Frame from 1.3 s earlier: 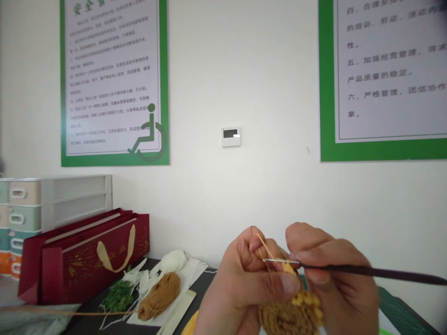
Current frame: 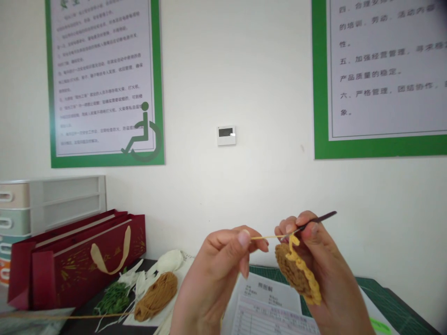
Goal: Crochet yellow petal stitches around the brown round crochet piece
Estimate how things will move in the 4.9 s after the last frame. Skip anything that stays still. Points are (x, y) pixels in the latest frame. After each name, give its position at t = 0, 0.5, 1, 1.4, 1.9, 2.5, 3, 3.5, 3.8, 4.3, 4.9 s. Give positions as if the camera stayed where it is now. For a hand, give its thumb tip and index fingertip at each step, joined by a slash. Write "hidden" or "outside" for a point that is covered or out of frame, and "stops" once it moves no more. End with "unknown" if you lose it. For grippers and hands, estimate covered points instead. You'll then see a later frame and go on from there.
crochet hook with dark handle: (309, 223) (315, 227) (329, 232) (337, 231) (326, 229) (323, 229) (327, 229) (344, 237) (347, 248) (343, 275) (309, 283)
brown round crochet piece with yellow petals: (298, 270) (281, 280) (270, 284) (255, 267) (275, 289) (274, 290) (275, 292) (270, 283) (267, 277) (261, 270) (246, 256)
yellow yarn strand: (260, 238) (249, 231) (244, 233) (250, 232) (250, 236) (251, 237) (251, 236) (249, 237) (247, 237) (244, 234) (238, 221)
left hand: (253, 228)/(262, 276) (291, 248)/(272, 221) (282, 248)/(268, 224) (278, 251)/(271, 235) (283, 259)/(273, 231) (280, 259)/(274, 232) (278, 260)/(274, 233) (277, 255)/(271, 232) (277, 254)/(268, 232) (278, 253)/(264, 226) (268, 241)/(250, 210)
right hand: (307, 223)/(301, 229) (304, 228)/(296, 232) (311, 234)/(301, 237) (304, 235)/(295, 235) (311, 234)/(300, 236) (311, 234)/(300, 237) (313, 236)/(303, 238) (314, 246)/(306, 247) (308, 250)/(298, 248) (289, 263)/(283, 257) (275, 262)/(273, 253)

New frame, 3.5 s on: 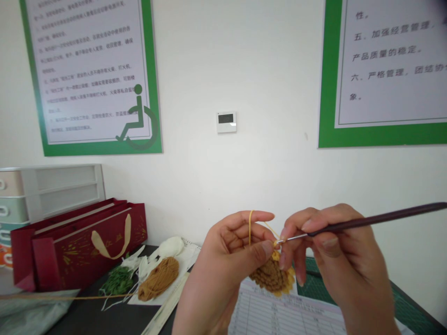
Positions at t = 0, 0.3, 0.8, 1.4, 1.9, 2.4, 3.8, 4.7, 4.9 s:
crochet hook with dark handle: (360, 222) (362, 234) (356, 262) (316, 270) (298, 215) (318, 224) (338, 229) (323, 219) (318, 213)
brown round crochet piece with yellow petals: (273, 270) (270, 264) (264, 256) (248, 243) (258, 246) (262, 253) (274, 286) (260, 253) (262, 260)
yellow yarn strand: (250, 223) (249, 223) (246, 220) (238, 207) (248, 213) (244, 215) (252, 224) (249, 224) (254, 226)
left hand: (281, 241)/(274, 218) (281, 241)/(271, 218) (283, 239)/(267, 212) (271, 227)/(252, 196) (282, 236)/(270, 212) (280, 233)/(267, 211) (287, 274)/(273, 244) (290, 241)/(253, 252) (295, 250)/(262, 248)
right hand: (323, 232)/(314, 233) (315, 236)/(306, 234) (293, 250)/(288, 244) (278, 248)/(278, 240) (290, 207)/(284, 228) (293, 218)/(287, 231) (329, 227)/(312, 236) (301, 221)/(292, 222) (306, 213)/(297, 219)

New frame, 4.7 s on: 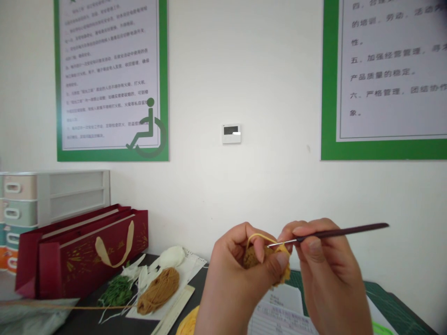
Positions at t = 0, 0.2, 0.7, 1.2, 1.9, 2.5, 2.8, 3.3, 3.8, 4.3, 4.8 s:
crochet hook with dark handle: (328, 234) (323, 228) (350, 232) (372, 275) (332, 287) (348, 240) (304, 230) (304, 232) (311, 236) (320, 241) (315, 277)
brown round crochet piece with yellow petals: (268, 265) (270, 272) (270, 274) (270, 274) (270, 272) (257, 258) (261, 259) (275, 265) (278, 270) (280, 272) (287, 277)
yellow yarn strand: (257, 235) (262, 238) (262, 239) (263, 238) (260, 227) (260, 229) (260, 226) (259, 228) (266, 228) (260, 231) (269, 238)
left hand: (297, 254)/(262, 264) (302, 263)/(270, 260) (290, 260)/(268, 260) (296, 262)/(271, 257) (292, 256)/(274, 221) (285, 243)/(275, 230) (287, 245)/(280, 231) (291, 242)/(280, 231) (298, 253)/(287, 234) (289, 245)/(277, 233) (303, 275)/(265, 256)
right hand: (307, 235)/(298, 236) (312, 227)/(303, 232) (326, 236)/(317, 240) (329, 264)/(322, 263) (292, 264)/(297, 269) (318, 234)/(309, 240) (295, 221)/(292, 244) (294, 225)/(291, 246) (298, 229)/(296, 249) (299, 232)/(298, 253) (300, 269)/(301, 271)

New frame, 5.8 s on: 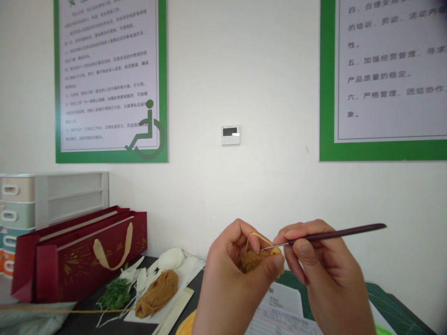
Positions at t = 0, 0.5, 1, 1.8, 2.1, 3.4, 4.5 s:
crochet hook with dark handle: (324, 236) (324, 230) (337, 229) (348, 232) (353, 234) (309, 268) (316, 243)
brown round crochet piece with yellow petals: (262, 262) (273, 277) (274, 282) (274, 284) (274, 286) (274, 279) (270, 269)
left hand: (287, 254)/(258, 256) (289, 273)/(259, 255) (290, 277)/(267, 255) (286, 273)/(267, 254) (288, 278)/(267, 257) (288, 267)/(258, 253) (285, 247)/(259, 249)
right hand: (294, 237)/(285, 238) (306, 231)/(295, 236) (323, 233)/(312, 237) (326, 235)/(315, 236) (331, 241)/(320, 242) (292, 272)/(295, 270) (296, 231)/(294, 251)

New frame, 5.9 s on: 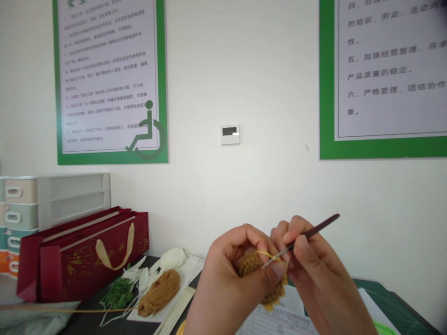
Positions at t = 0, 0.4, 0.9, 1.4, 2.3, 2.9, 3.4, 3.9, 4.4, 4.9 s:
crochet hook with dark handle: (303, 237) (309, 227) (365, 216) (335, 219) (304, 224) (334, 229) (359, 239) (370, 244) (374, 252) (376, 254)
brown round crochet piece with yellow petals: (263, 278) (303, 274) (358, 238) (332, 250) (302, 265) (280, 257) (280, 257) (281, 260) stops
yellow yarn strand: (264, 253) (258, 239) (258, 226) (296, 293) (265, 224) (250, 213) (243, 212) stops
left hand: (294, 265)/(266, 265) (240, 223)/(237, 217) (207, 218)/(205, 213) (257, 229)/(246, 210) (253, 232)/(268, 227) (300, 259)/(250, 191) (296, 255)/(247, 190) (298, 262)/(244, 190) stops
right hand: (297, 235)/(289, 253) (308, 222)/(302, 228) (355, 211)/(376, 221) (340, 211)/(337, 218) (307, 217)/(298, 226) (325, 227)/(311, 232) (334, 240)/(321, 241) (337, 243)/(325, 242) (347, 250)/(332, 246) (350, 253)/(337, 248)

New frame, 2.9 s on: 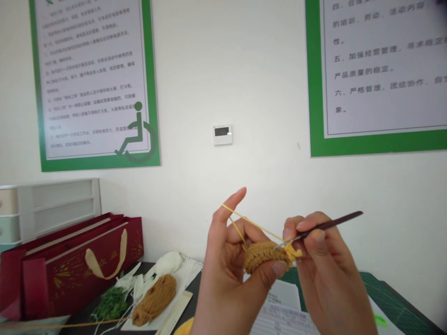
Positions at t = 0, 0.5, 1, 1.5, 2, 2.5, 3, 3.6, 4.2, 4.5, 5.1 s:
crochet hook with dark handle: (321, 227) (344, 236) (354, 241) (356, 249) (359, 251) (360, 263) (333, 281) (350, 265) (339, 278) (345, 277) (362, 249)
brown round crochet piece with yellow petals: (269, 258) (268, 259) (268, 262) (267, 262) (269, 263) (268, 262) (276, 266) (270, 270) (270, 272) (272, 271) (262, 264)
yellow yarn strand: (239, 215) (232, 214) (229, 214) (229, 215) (229, 215) (228, 216) (234, 219) (227, 216) (235, 206) (236, 209) (228, 211)
left hand: (288, 260)/(239, 192) (284, 256)/(235, 192) (285, 262)/(232, 192) (285, 264)/(231, 191) (286, 265)/(232, 192) (286, 260)/(228, 192) (308, 263)/(233, 194) (281, 270)/(218, 186) (269, 249)/(237, 190) (283, 259)/(234, 191) (277, 253)/(228, 191)
right hand: (313, 226)/(300, 231) (321, 238)/(309, 239) (324, 241)/(312, 241) (332, 248)/(318, 244) (335, 251)/(323, 246) (333, 260)/(321, 254) (301, 278)/(287, 280) (290, 249)/(288, 250) (285, 258)/(279, 258) (292, 258)/(295, 258) (326, 246)/(313, 247)

